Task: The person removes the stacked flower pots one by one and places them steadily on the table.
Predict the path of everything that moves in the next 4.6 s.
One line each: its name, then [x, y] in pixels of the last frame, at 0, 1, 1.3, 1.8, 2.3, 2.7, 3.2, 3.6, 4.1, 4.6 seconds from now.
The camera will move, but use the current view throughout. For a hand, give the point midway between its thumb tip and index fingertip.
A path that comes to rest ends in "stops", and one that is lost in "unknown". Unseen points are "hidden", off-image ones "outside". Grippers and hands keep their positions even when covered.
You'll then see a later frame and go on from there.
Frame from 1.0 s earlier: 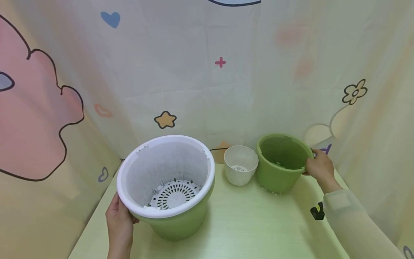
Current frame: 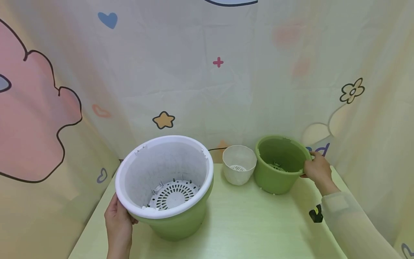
medium green flower pot: [281, 164] [276, 166] [273, 167] [270, 166] stops
small white flower pot: [239, 165] [234, 166] [230, 167] [225, 168] stops
right hand: [303, 155] [298, 157] [295, 157] [291, 158] [290, 157] [293, 155] [284, 149] [271, 148] [255, 151] [234, 154]

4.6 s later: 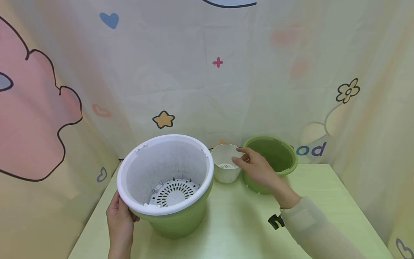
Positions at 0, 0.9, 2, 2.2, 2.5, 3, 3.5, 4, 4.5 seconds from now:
large white flower pot: [166, 176] [166, 176] [165, 175] [165, 175] [165, 175] [164, 173] [162, 171] [161, 167] [159, 163]
right hand: [233, 152] [209, 156] [204, 159] [205, 159] [206, 159] [205, 155] [205, 153] [206, 149] [207, 143]

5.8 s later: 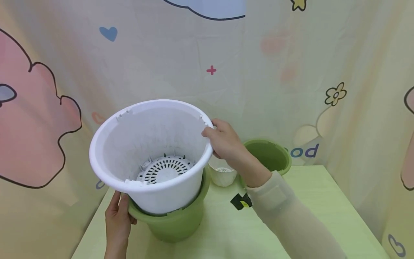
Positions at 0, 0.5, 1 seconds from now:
large white flower pot: [153, 155] [152, 147] [156, 138]
right hand: [204, 131] [206, 122] [212, 113]

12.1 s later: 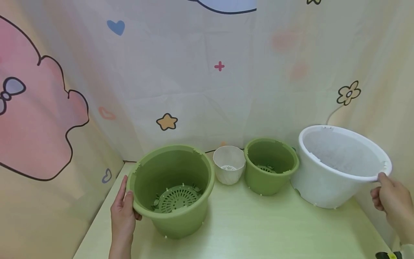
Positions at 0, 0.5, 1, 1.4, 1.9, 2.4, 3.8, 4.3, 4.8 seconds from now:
right hand: [365, 176] [347, 179] [325, 177] [302, 174] [270, 174] [242, 173] [211, 163] stops

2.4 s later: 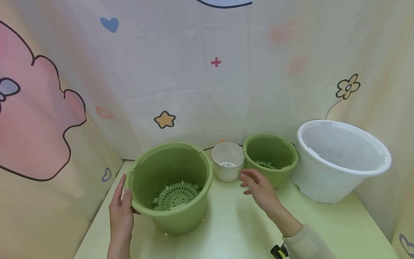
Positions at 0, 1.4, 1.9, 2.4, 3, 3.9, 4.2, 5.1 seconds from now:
large green flower pot: [171, 187] [171, 187] [171, 187] [170, 187] [171, 187] [171, 183] [172, 180] [172, 171]
left hand: [133, 178] [133, 178] [132, 178] [134, 178] [133, 177] [133, 172] [134, 168] [135, 158]
right hand: [240, 170] [209, 161] stops

